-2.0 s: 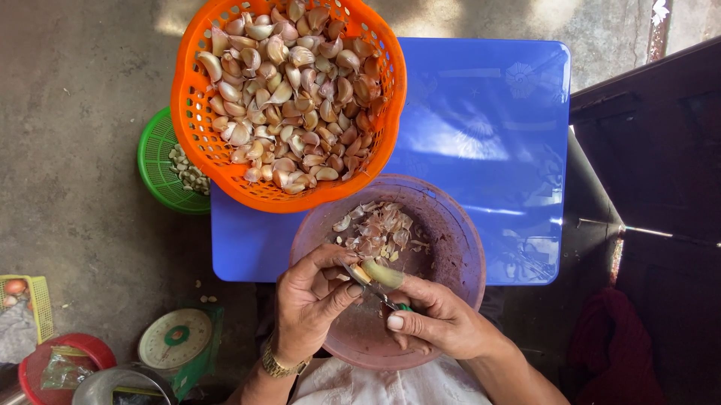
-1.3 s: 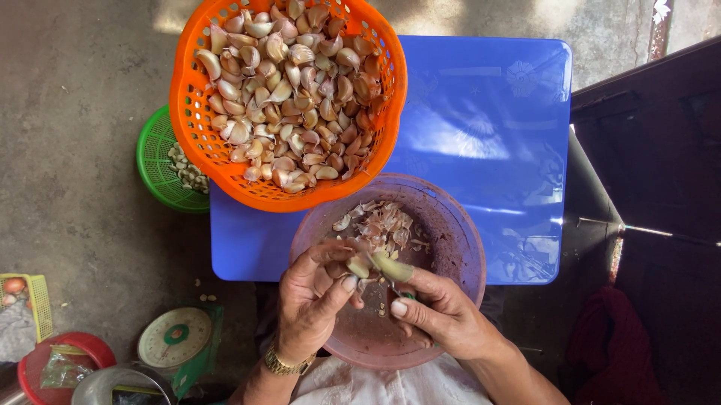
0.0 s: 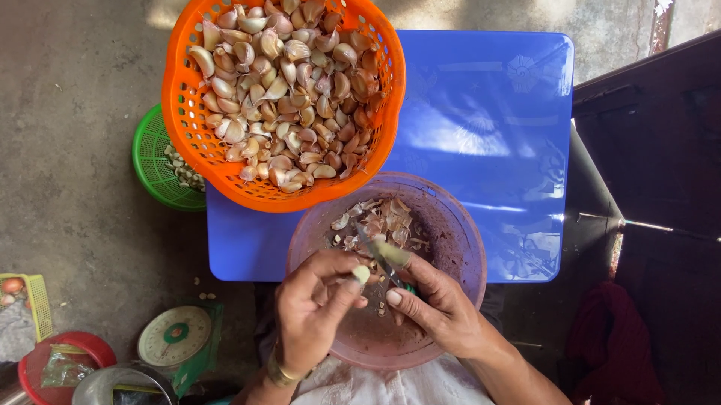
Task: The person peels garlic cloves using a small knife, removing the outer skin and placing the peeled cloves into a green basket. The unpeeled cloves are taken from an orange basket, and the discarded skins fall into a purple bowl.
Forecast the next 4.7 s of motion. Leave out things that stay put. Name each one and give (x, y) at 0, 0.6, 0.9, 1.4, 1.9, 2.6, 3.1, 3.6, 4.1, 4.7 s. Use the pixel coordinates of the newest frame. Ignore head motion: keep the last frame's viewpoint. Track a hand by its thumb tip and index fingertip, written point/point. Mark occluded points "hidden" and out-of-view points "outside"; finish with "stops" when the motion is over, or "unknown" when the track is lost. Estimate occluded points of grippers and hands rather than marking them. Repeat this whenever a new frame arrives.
small green-handled knife: (391, 275) (400, 281) (392, 296) (384, 299) (385, 300) (394, 302) (394, 300) (392, 297) (387, 300) (395, 280)
left hand: (360, 284)/(358, 266) (343, 280)/(331, 265) (360, 288)/(352, 264) (358, 287)/(351, 252) (360, 289)/(350, 263) (357, 287)/(349, 261) (361, 287)/(357, 264) (367, 290)/(360, 269) (361, 290)/(352, 265) (351, 286)/(354, 260)
right hand: (390, 295)/(378, 241) (403, 298)/(381, 245) (397, 309)/(370, 255) (384, 318)/(367, 256) (385, 318)/(365, 261) (405, 316)/(372, 260) (404, 311)/(374, 260) (400, 309)/(371, 264) (396, 315)/(370, 254) (403, 293)/(380, 252)

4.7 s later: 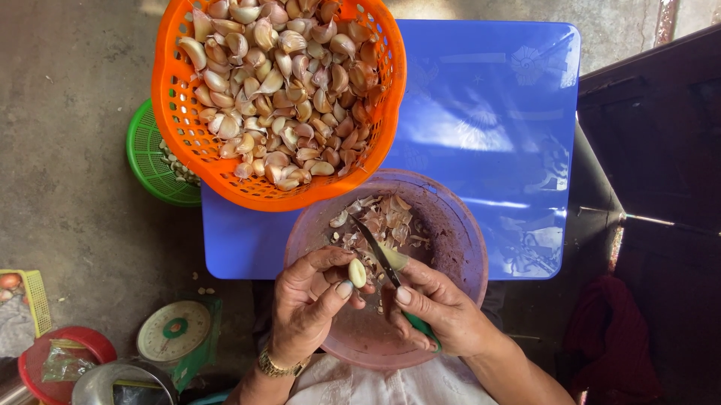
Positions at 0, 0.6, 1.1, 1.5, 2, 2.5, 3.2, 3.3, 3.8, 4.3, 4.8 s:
small green-handled knife: (394, 280) (390, 299) (389, 296) (392, 293) (384, 297) (382, 294) (396, 270) (397, 269) (398, 259) (405, 267) (405, 279)
garlic clove: (357, 272) (360, 274) (364, 276) (367, 275) (363, 276) (364, 275) (326, 268) (281, 267) hidden hidden hidden
left hand: (349, 287)/(352, 260) (358, 291)/(347, 254) (365, 293)/(350, 261) (367, 282)/(359, 269) (366, 291)/(351, 268) (368, 286)/(350, 277) (315, 284)/(325, 246) (278, 280)/(283, 252) (136, 169)/(98, 142) (273, 91)/(275, 99) (278, 98)/(274, 99)
right hand: (402, 293)/(378, 251) (399, 310)/(366, 254) (398, 309)/(367, 264) (405, 302)/(376, 257) (388, 314)/(364, 259) (380, 308)/(362, 255) (399, 286)/(386, 232) (396, 284)/(384, 226) (392, 279)/(398, 218) (397, 287)/(395, 232) (397, 296)/(391, 236)

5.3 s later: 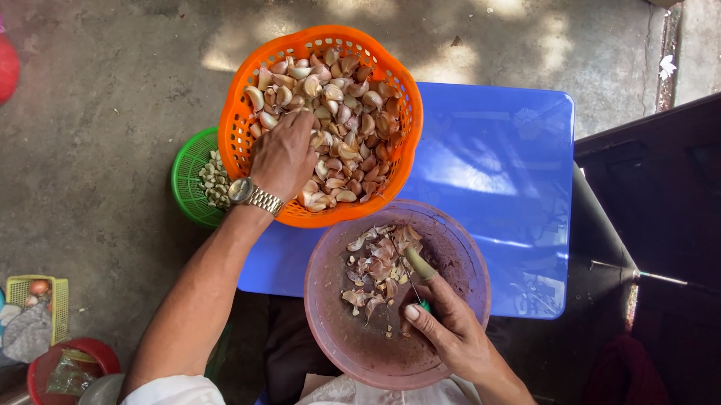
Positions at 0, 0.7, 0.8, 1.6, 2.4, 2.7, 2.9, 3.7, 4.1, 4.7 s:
small green-handled knife: (418, 297) (412, 296) (406, 303) (406, 304) (409, 311) (406, 317) (407, 316) (410, 303) (417, 295) (417, 295)
garlic clove: hidden (385, 266) (389, 273) (389, 283) (367, 275) (381, 286) (380, 286) (380, 287) (380, 290) (375, 279)
left hand: (307, 149)/(312, 127) (391, 277)/(386, 261) (393, 288)/(383, 274) (388, 291)/(386, 282) (366, 289)/(369, 262) (383, 303)/(376, 275) (386, 300)/(376, 277) (374, 299)/(372, 278) (372, 297)/(375, 276) (364, 295)/(372, 260)
right hand: (410, 308)/(410, 248) (415, 312)/(401, 261) (407, 319)/(397, 266) (403, 317)/(391, 277) (415, 327)/(386, 295) (408, 331)/(391, 275) (410, 329)/(388, 280) (411, 316)/(395, 276) (414, 308)/(406, 263) (414, 302)/(413, 247)

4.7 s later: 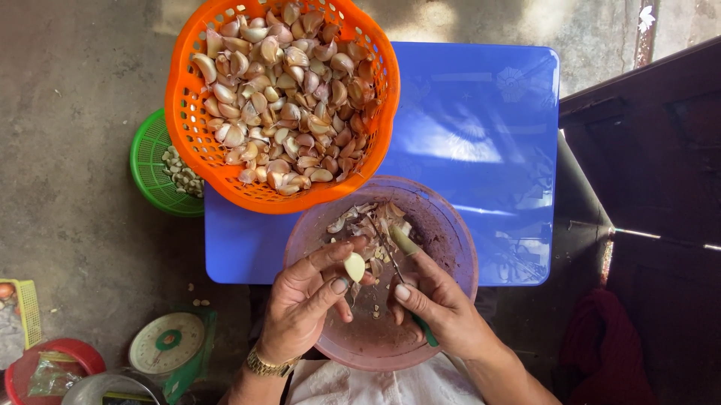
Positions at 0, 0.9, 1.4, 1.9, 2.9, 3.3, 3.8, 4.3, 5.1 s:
small green-handled knife: (401, 279) (384, 302) (382, 301) (388, 281) (413, 273) (380, 275) (395, 285) (380, 302) (381, 301)
garlic clove: (355, 267) (361, 279) (363, 279) (363, 293) hidden hidden hidden hidden hidden
garlic clove: hidden hidden hidden hidden hidden hidden (328, 231) (353, 267) (359, 277)
left hand: (344, 284)/(351, 247) (356, 297)/(356, 271) (363, 302)/(351, 273) (363, 307)/(357, 280) (185, 158)/(169, 144) (255, 109)/(270, 92) (342, 242)/(339, 224) (346, 282)/(350, 274) (356, 287)/(347, 286)
right hand: (398, 288)/(395, 228) (381, 318)/(362, 269) (381, 318)/(367, 265) (384, 297)/(376, 248) (391, 289)/(384, 279) (376, 297)/(367, 247) (391, 299)/(381, 245) (381, 319)/(367, 263) (378, 319)/(360, 268)

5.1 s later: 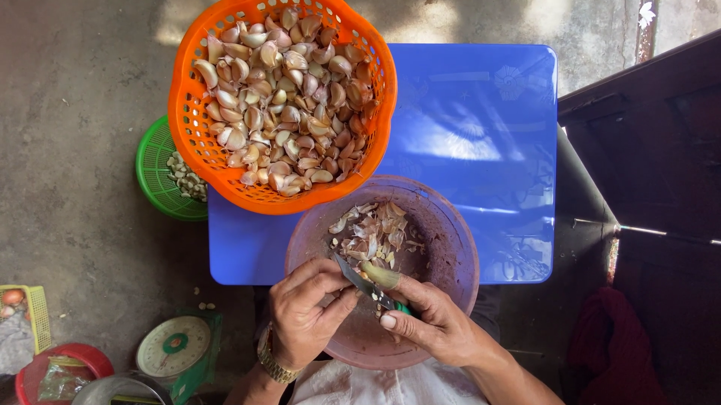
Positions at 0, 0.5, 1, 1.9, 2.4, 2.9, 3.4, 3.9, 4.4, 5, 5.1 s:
small green-handled knife: (385, 300) (392, 291) (389, 302) (396, 280) (389, 291) (382, 300) (383, 293) (404, 271) (382, 268) (393, 285) (390, 282)
garlic clove: (364, 277) (364, 277) (354, 280) (354, 275) (352, 280) (359, 280) (346, 280) (337, 277) (142, 198) hidden hidden
left hand: (361, 287)/(352, 286) (372, 299)/(360, 274) (355, 294)/(347, 276) (348, 285)/(345, 271) (346, 285)/(343, 271) (355, 286)/(345, 270) (341, 284)/(342, 270) (333, 286)/(332, 272) (133, 196)/(126, 192) (237, 115)/(241, 123) (247, 118)/(238, 120)
right hand: (383, 318)/(364, 268) (392, 303)/(374, 262) (394, 322)/(372, 269) (394, 292)/(382, 246) (389, 302)/(370, 255) (380, 315)/(361, 268) (385, 310)/(367, 265) (403, 285)/(396, 238) (387, 284)/(373, 239) (379, 303)/(375, 242) (380, 306)/(378, 244)

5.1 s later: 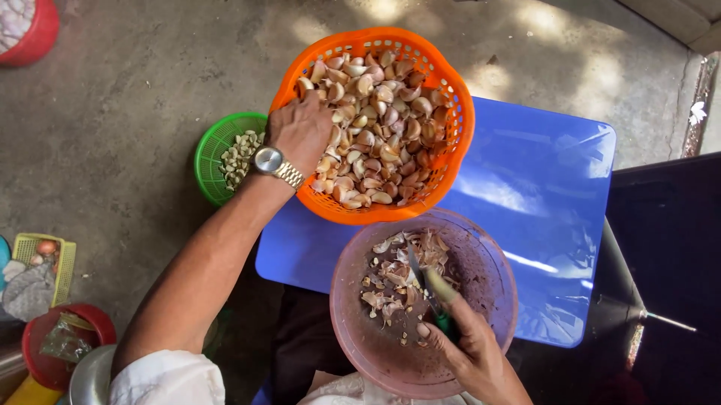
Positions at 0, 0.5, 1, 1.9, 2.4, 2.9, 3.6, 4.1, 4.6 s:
small green-handled knife: (435, 307) (436, 310) (434, 321) (446, 309) (433, 322) (436, 320) (448, 310) (436, 314) (439, 315)
garlic clove: hidden (378, 216) (414, 290) (403, 291) (405, 291) (411, 293) (409, 290) (414, 293) (412, 298)
left hand: (323, 131)/(316, 131) (376, 218)/(391, 202) (409, 302)/(408, 283) (400, 302)/(400, 290) (395, 297)/(397, 277) (403, 302)/(405, 282) (404, 303)/(408, 281) (408, 305)/(406, 286) (408, 309)/(400, 288)
right hand: (422, 328)/(429, 269) (433, 330)/(428, 277) (431, 336)/(418, 279) (442, 317)/(438, 267) (436, 338)/(415, 286) (434, 330)/(416, 284) (444, 320)/(436, 267) (435, 326)/(421, 282) (435, 325)/(424, 274)

